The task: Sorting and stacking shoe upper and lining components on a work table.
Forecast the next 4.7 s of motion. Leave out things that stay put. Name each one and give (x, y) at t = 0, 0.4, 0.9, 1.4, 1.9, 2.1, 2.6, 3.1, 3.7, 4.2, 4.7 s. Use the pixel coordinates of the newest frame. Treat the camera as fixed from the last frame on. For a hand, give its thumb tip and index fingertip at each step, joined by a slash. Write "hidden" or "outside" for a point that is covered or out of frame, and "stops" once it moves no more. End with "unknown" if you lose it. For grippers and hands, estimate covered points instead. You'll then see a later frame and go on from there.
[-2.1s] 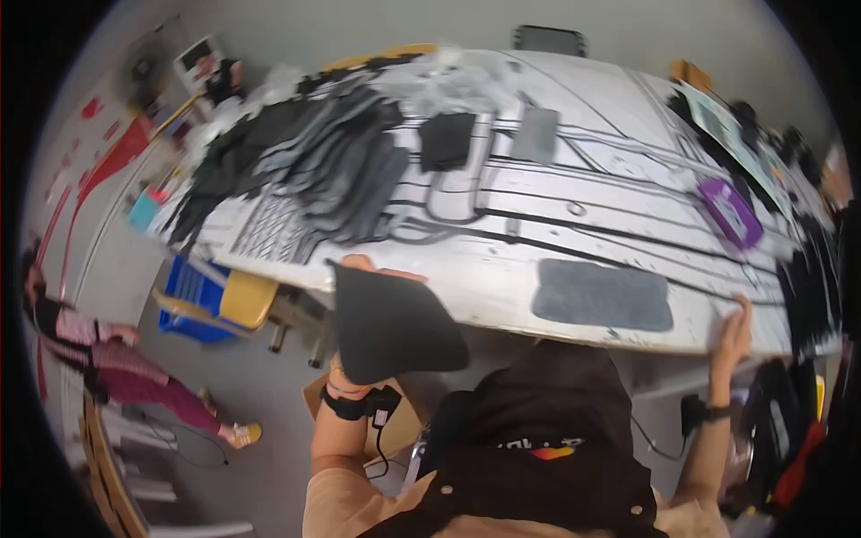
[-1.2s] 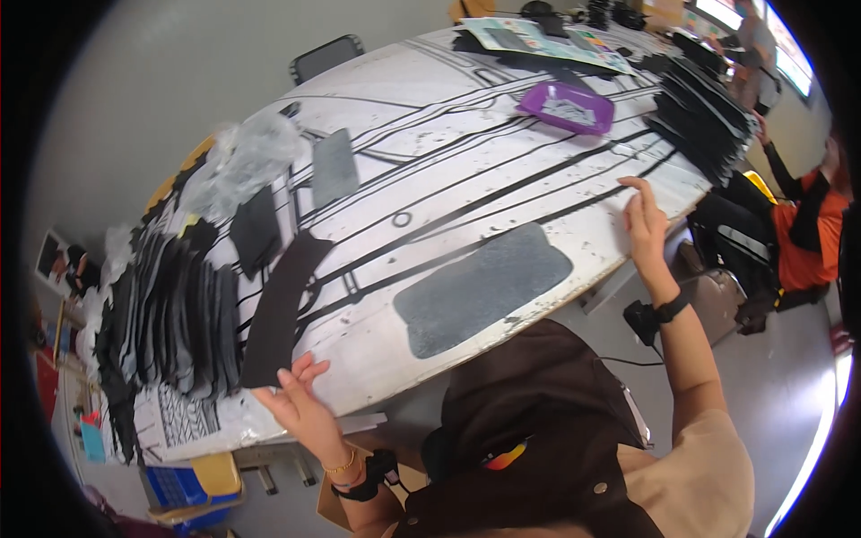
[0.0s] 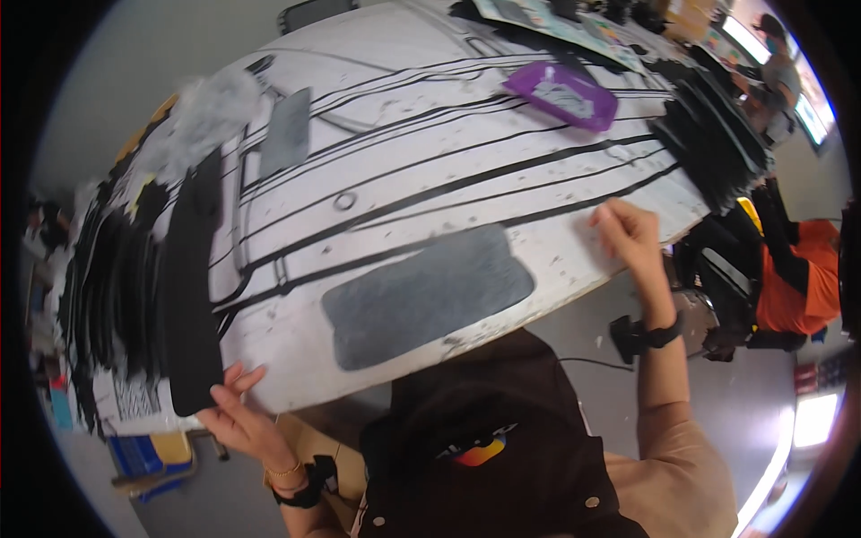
black fabric panel: (187, 289) (408, 259) (429, 255) (444, 290) (447, 306) (446, 307) (444, 306) (437, 310) stops
left hand: (216, 388)/(213, 373) (294, 386)/(292, 346) (329, 337)/(305, 335) (349, 346)/(336, 345) (352, 353)/(348, 355) stops
right hand: (598, 209)/(593, 227) (498, 270)/(492, 243) (505, 258)/(526, 259) (512, 269)/(535, 279) (519, 270)/(540, 281) stops

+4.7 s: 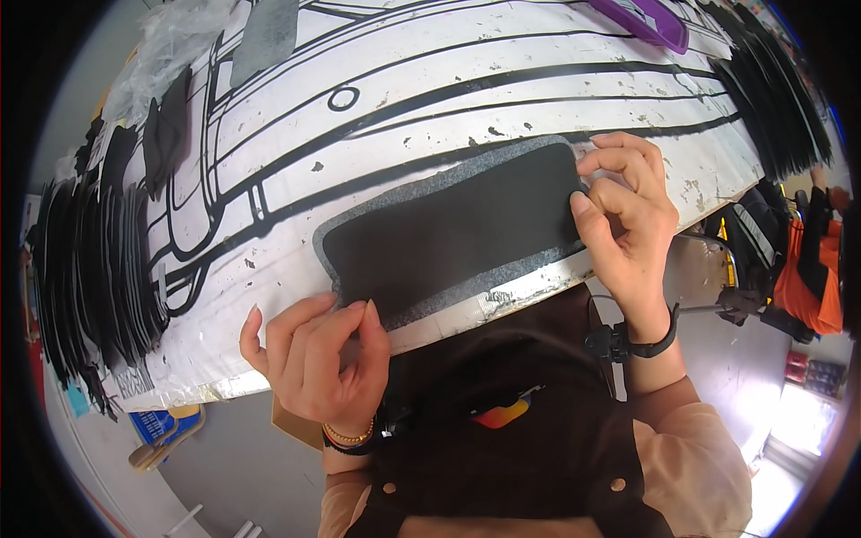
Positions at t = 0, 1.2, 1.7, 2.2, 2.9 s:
black fabric panel: (453, 230) (448, 192) (411, 152) stops

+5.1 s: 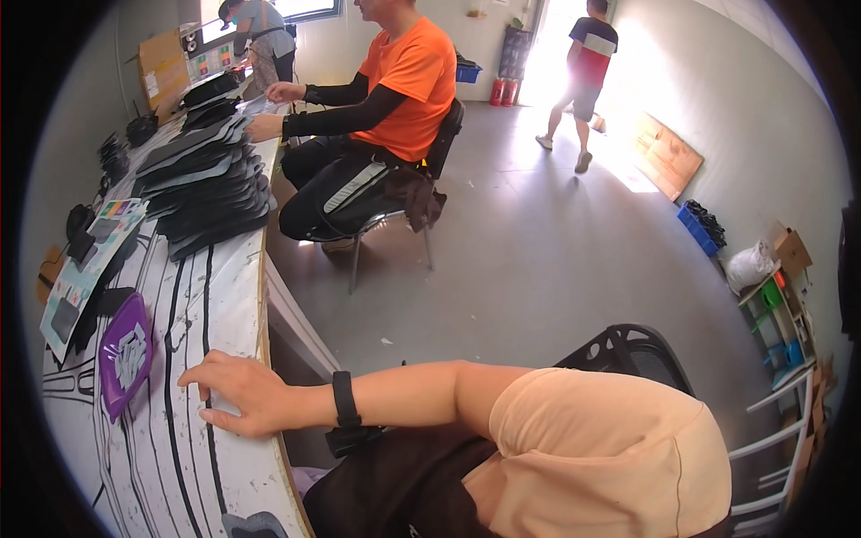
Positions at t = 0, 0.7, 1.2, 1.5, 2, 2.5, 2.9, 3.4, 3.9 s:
right hand: (214, 416)/(191, 384) (215, 414)/(190, 383) (215, 410)/(191, 377) (212, 414)/(190, 383) (222, 475)/(210, 470) outside outside outside outside

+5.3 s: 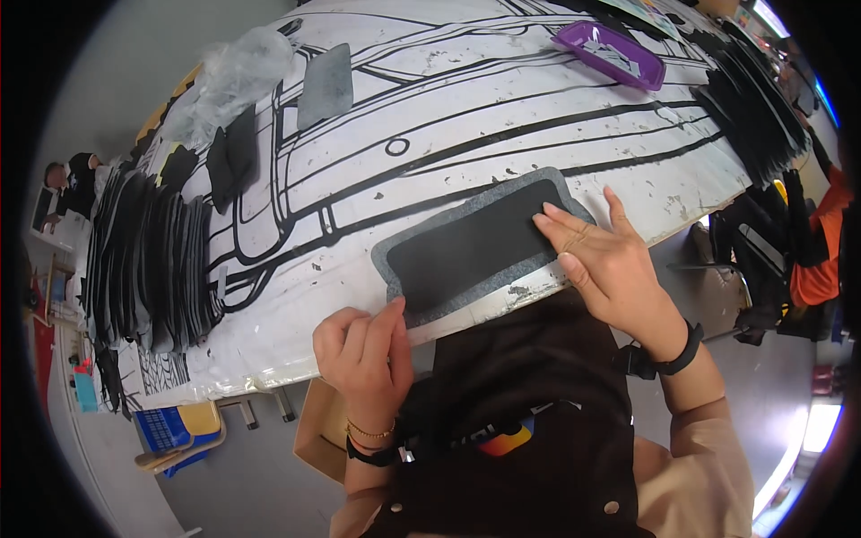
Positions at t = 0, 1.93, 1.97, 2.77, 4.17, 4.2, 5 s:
left hand: (398, 320)/(399, 302) (404, 312)/(370, 266) (433, 316)/(397, 259) (434, 316)/(453, 254) (450, 322)/(462, 264) (450, 322)/(462, 264) (453, 318)/(464, 285)
right hand: (563, 254)/(546, 227) (418, 283)/(420, 233) (415, 280)/(419, 231) (521, 252)/(525, 221) (516, 280)/(508, 243) (515, 280)/(508, 243) (535, 280)/(517, 246)

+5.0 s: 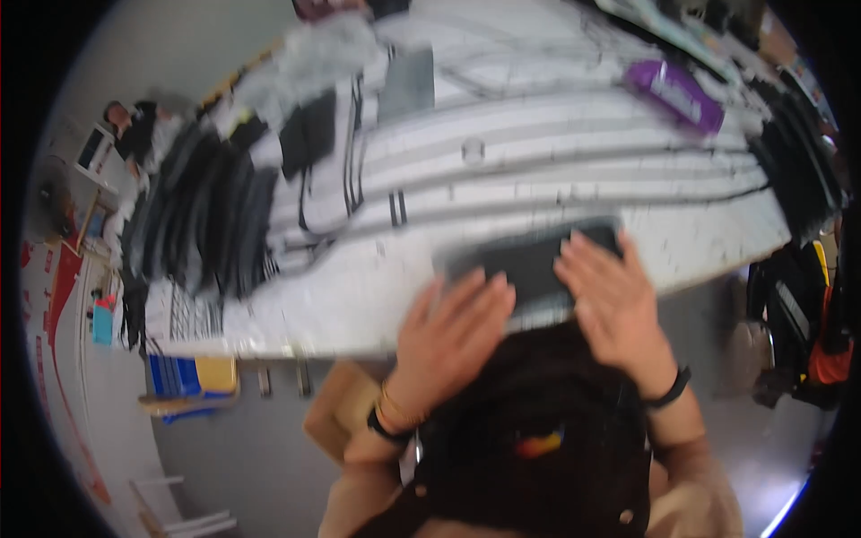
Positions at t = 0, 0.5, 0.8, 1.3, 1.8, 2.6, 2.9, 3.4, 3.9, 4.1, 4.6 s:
black fabric panel: (531, 266) (464, 325) (176, 152) (157, 214) (171, 268) stops
grey lining piece: (531, 269) (461, 346) (159, 159) hidden hidden hidden hidden hidden hidden hidden hidden
grey lining piece: (408, 83) (408, 83) (408, 83) (408, 83) (397, 80) (513, 219) (518, 232) (507, 250) (539, 267) (517, 273) (517, 273)
left hand: (493, 326)/(510, 296) (379, 352)/(374, 341) (99, 272)/(81, 279) (122, 249)/(119, 217) (383, 137)/(383, 101) (426, 275)/(466, 243) (411, 285)/(437, 249) (395, 314)/(430, 285) (395, 310)/(404, 281) (355, 300)/(342, 275) (348, 339)/(337, 334)
right hand: (577, 301)/(565, 266) (678, 238)/(635, 221) (679, 233)/(641, 223) (637, 252)/(620, 237) (640, 244)/(626, 230) (635, 249)/(621, 231) (634, 236)/(625, 215) (611, 244)/(603, 198) (633, 270)/(629, 237) (631, 257)/(626, 223) (652, 250)/(660, 217)

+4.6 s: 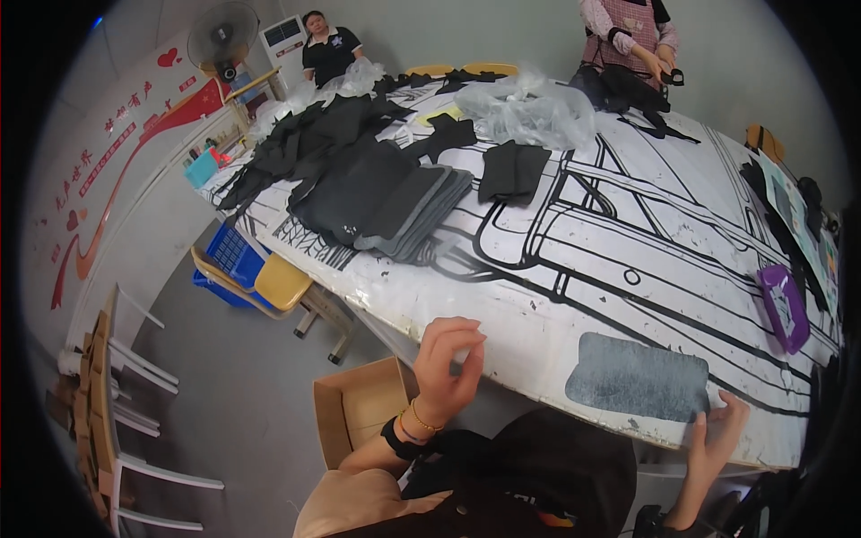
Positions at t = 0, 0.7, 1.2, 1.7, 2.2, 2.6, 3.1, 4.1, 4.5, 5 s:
left hand: (476, 346)/(478, 337) (483, 342)/(490, 335) (483, 344)/(494, 341) (482, 346)/(494, 344) (472, 339)/(476, 331) (349, 219)/(286, 215) (279, 182)/(284, 210) (295, 176)/(323, 174) (325, 171)/(341, 171) (342, 205)/(335, 176)
right hand: (704, 418)/(723, 396) (712, 415)/(721, 400) (710, 416)/(718, 400) (708, 415)/(715, 401) (709, 414)/(716, 402) (732, 434)/(746, 414) (749, 424)/(762, 405) (747, 429)/(751, 419) (763, 364)/(761, 359) (427, 187)/(417, 164)

